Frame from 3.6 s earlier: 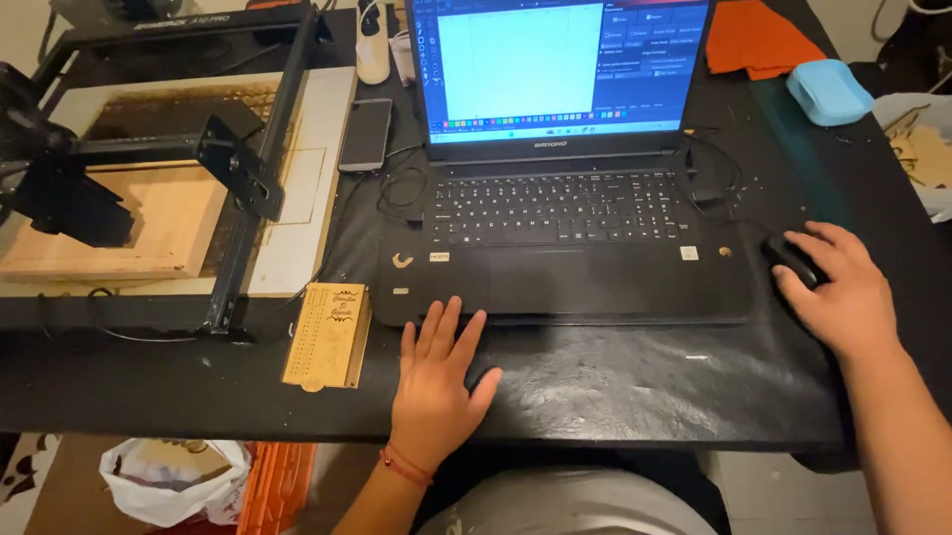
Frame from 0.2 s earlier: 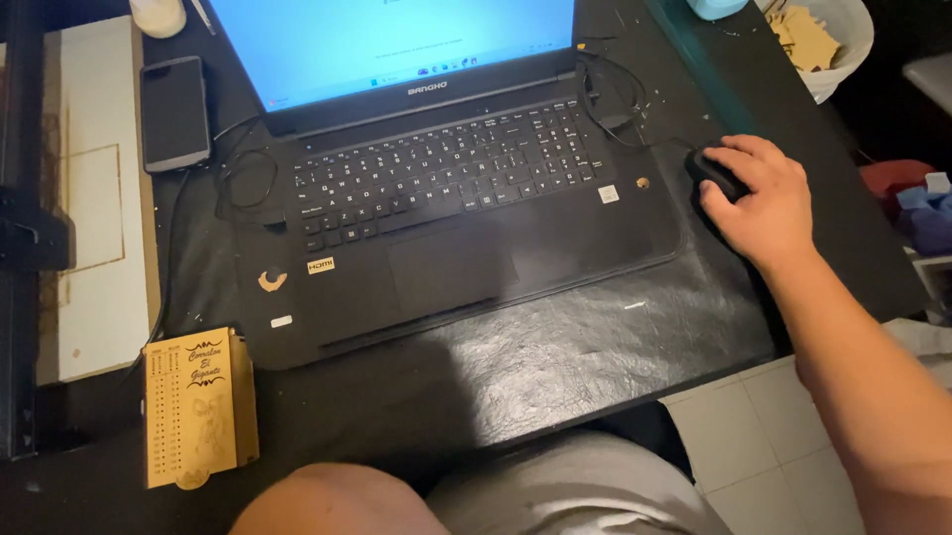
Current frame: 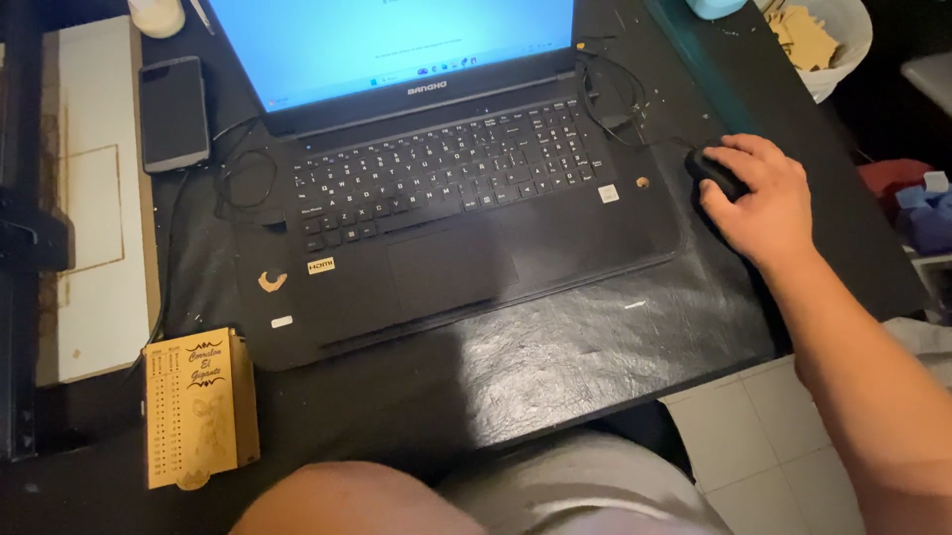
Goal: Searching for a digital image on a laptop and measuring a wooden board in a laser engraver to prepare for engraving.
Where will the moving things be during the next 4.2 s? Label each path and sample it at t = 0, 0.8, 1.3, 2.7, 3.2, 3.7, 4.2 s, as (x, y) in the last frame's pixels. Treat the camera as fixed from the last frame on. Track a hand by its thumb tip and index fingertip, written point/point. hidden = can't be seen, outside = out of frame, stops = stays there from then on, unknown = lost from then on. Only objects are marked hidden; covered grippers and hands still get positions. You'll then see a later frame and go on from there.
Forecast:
left hand: outside (705, 490)/(698, 481) (717, 496)/(690, 481) (710, 502)/(680, 484) stops

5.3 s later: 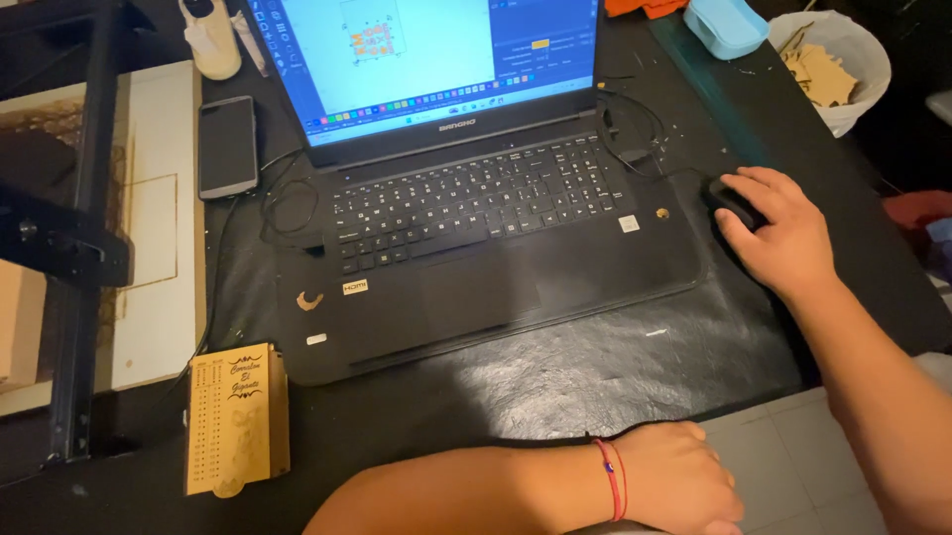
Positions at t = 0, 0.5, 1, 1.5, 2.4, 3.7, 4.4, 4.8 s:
left hand: (736, 532)/(705, 516) (737, 506)/(718, 505) (478, 328)/(440, 266) (443, 292)/(386, 233) (450, 269)/(399, 219) (449, 275)/(416, 224) (450, 275)/(418, 224) (459, 276)/(418, 229)

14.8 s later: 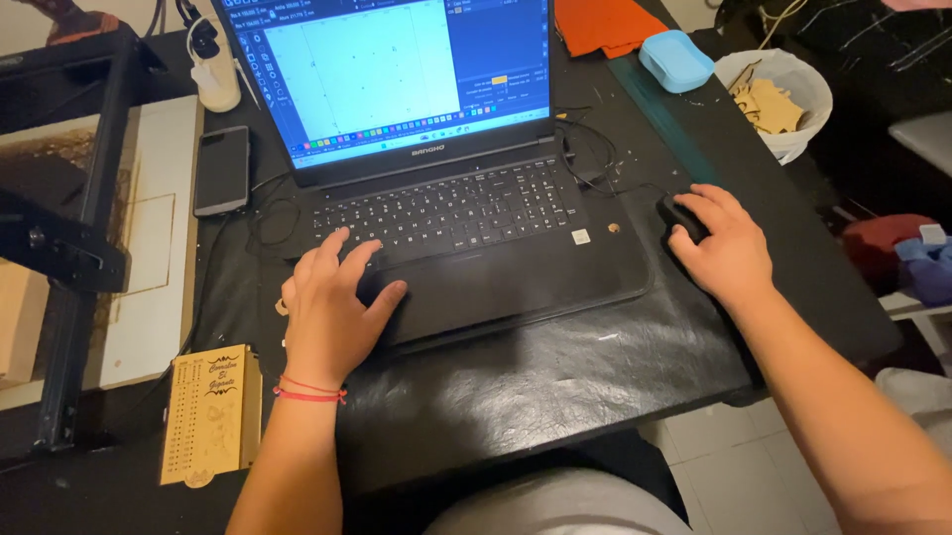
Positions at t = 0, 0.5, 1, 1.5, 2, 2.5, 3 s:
left hand: (401, 283)/(375, 245) (401, 282)/(375, 244) (400, 284)/(375, 245) (402, 283)/(377, 244) (400, 285)/(380, 245) (442, 285)/(419, 239) (546, 200)/(511, 169)

